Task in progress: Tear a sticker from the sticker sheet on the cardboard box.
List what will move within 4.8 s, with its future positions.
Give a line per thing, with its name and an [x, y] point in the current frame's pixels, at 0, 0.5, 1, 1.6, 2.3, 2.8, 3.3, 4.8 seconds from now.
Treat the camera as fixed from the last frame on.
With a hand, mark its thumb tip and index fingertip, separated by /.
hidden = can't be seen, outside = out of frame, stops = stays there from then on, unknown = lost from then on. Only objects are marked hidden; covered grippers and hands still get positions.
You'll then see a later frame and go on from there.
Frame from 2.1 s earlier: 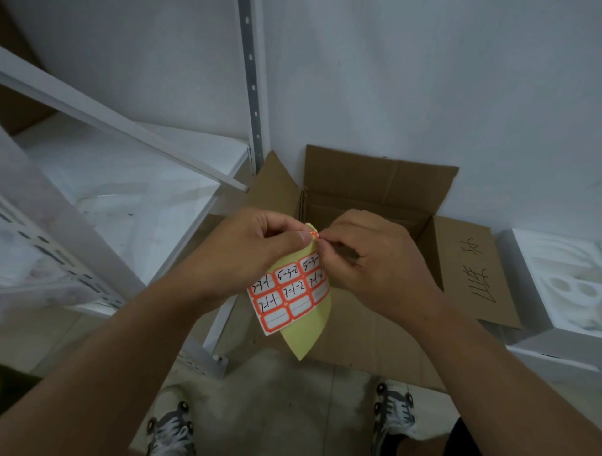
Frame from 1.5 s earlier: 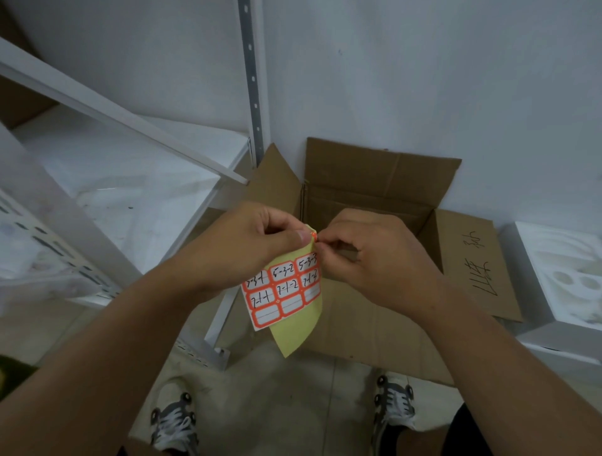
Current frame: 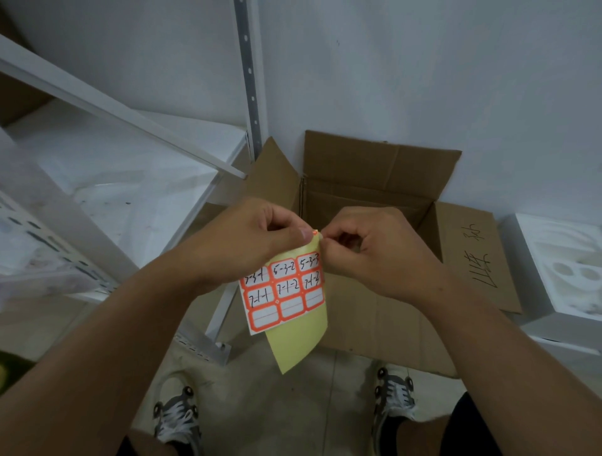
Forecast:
yellow sticker sheet with red-bordered labels: [285, 282] [292, 276] [296, 270] [298, 269] [295, 263] [305, 240] [321, 235] [308, 291]
small red-bordered numbered sticker: [316, 232] [327, 222] [337, 212] [335, 215] [339, 218] [341, 215] hidden [334, 209]
left hand: [313, 228]/[320, 241] [305, 217]/[315, 226] [302, 213]/[314, 214] [302, 214]/[314, 215] [299, 213]/[308, 214] [281, 202]/[298, 240] [308, 234]/[305, 202] [309, 209]/[316, 225]
right hand: [313, 239]/[316, 246] [328, 217]/[326, 229] [347, 200]/[338, 211] [334, 205]/[328, 211] [335, 215]/[331, 228] [340, 210]/[326, 222] [352, 223]/[347, 226] [329, 208]/[333, 215]

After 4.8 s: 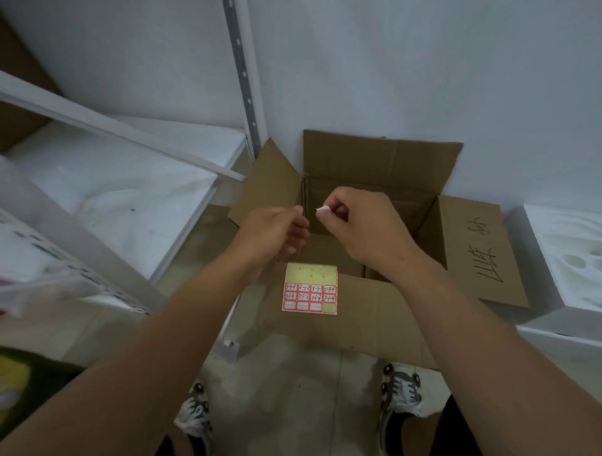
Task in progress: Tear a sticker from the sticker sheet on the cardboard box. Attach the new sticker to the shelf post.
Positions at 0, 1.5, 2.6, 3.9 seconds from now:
small red-bordered numbered sticker: [323, 209] [209, 231] [209, 209] [49, 192]
left hand: [300, 209]/[308, 224] [211, 231]/[207, 200] [178, 223]/[173, 203] [32, 206]/outside
right hand: [317, 208]/[322, 215] [216, 228]/[217, 223] [220, 211]/[212, 220] [67, 200]/[56, 203]

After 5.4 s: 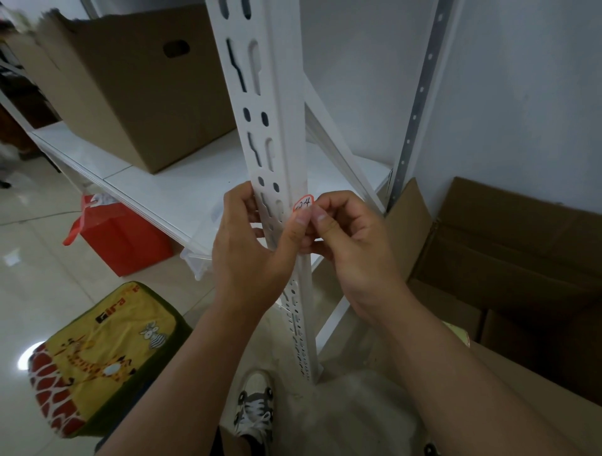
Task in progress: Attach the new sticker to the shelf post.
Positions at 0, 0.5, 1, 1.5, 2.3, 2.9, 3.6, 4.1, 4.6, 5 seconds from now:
left hand: [309, 208]/[268, 190] [307, 198]/[266, 188] [304, 198]/[271, 188] [306, 201]/[264, 187] [325, 199]/[269, 175] [320, 194]/[262, 184] [313, 192]/[264, 183] [307, 206]/[265, 176] [319, 194]/[264, 166] [317, 185]/[262, 171]
right hand: [311, 213]/[307, 214] [313, 209]/[308, 215] [313, 208]/[308, 215] [310, 210]/[306, 215] [327, 222]/[320, 227] [335, 223]/[328, 229] [335, 224]/[330, 233] [336, 226]/[330, 234] [341, 223]/[335, 232] [345, 227]/[339, 236]

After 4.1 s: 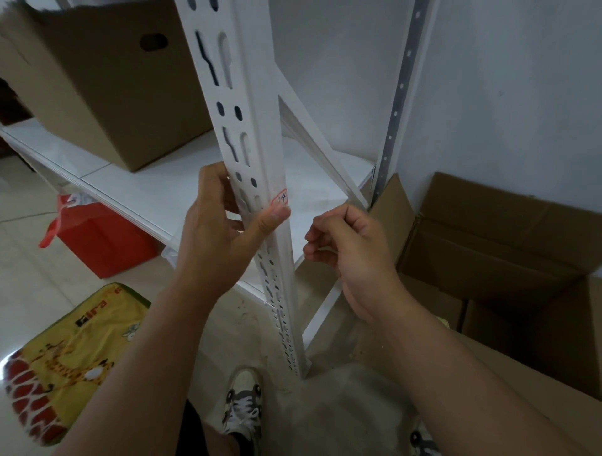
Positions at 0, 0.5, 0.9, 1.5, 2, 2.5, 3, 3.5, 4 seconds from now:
left hand: [285, 200]/[243, 171] [299, 188]/[244, 161] [296, 180]/[241, 166] [293, 188]/[247, 166] [290, 188]/[243, 161] [288, 188]/[250, 169] [281, 205]/[250, 166] [290, 185]/[248, 177] [297, 187]/[246, 172]
right hand: [317, 221]/[312, 229] [321, 217]/[316, 227] [326, 221]/[320, 230] [319, 223]/[314, 230] [314, 229]/[307, 236] [316, 229]/[309, 237] [311, 234]/[306, 242] [311, 233]/[302, 240] [314, 228]/[307, 235]

